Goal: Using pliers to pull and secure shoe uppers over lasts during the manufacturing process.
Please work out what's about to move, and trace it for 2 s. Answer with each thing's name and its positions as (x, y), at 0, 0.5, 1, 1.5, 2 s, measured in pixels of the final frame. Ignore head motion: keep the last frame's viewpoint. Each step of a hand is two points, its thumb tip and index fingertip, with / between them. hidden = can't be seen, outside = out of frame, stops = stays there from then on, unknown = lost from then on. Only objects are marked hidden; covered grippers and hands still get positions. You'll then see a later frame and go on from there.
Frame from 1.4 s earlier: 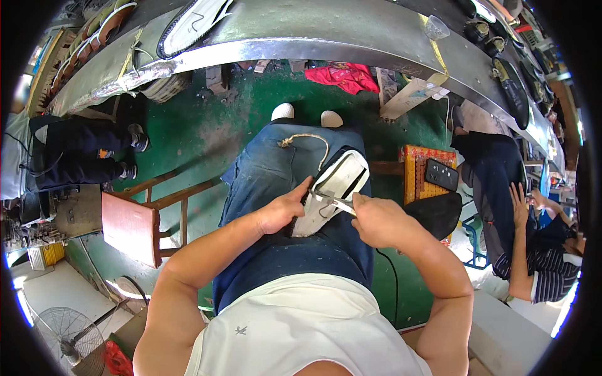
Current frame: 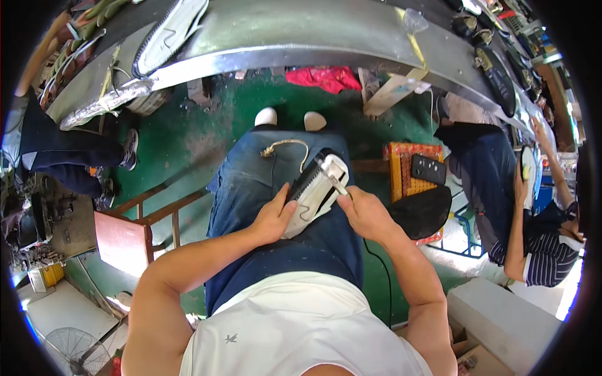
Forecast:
black shoe upper on white-soled last: (316, 193) (316, 190) (301, 200) (321, 196) (320, 193)
metal lasting pliers: (339, 186) (339, 208) (356, 211) (341, 216) (343, 214)
left hand: (298, 208)/(293, 182) (291, 227)/(292, 183) (325, 180)/(317, 159) (298, 202)/(295, 206) (312, 213)/(307, 171)
right hand: (338, 203)/(344, 199) (340, 219)/(342, 220) (356, 232)/(355, 224) (349, 232)/(353, 226) (349, 230)/(347, 214)

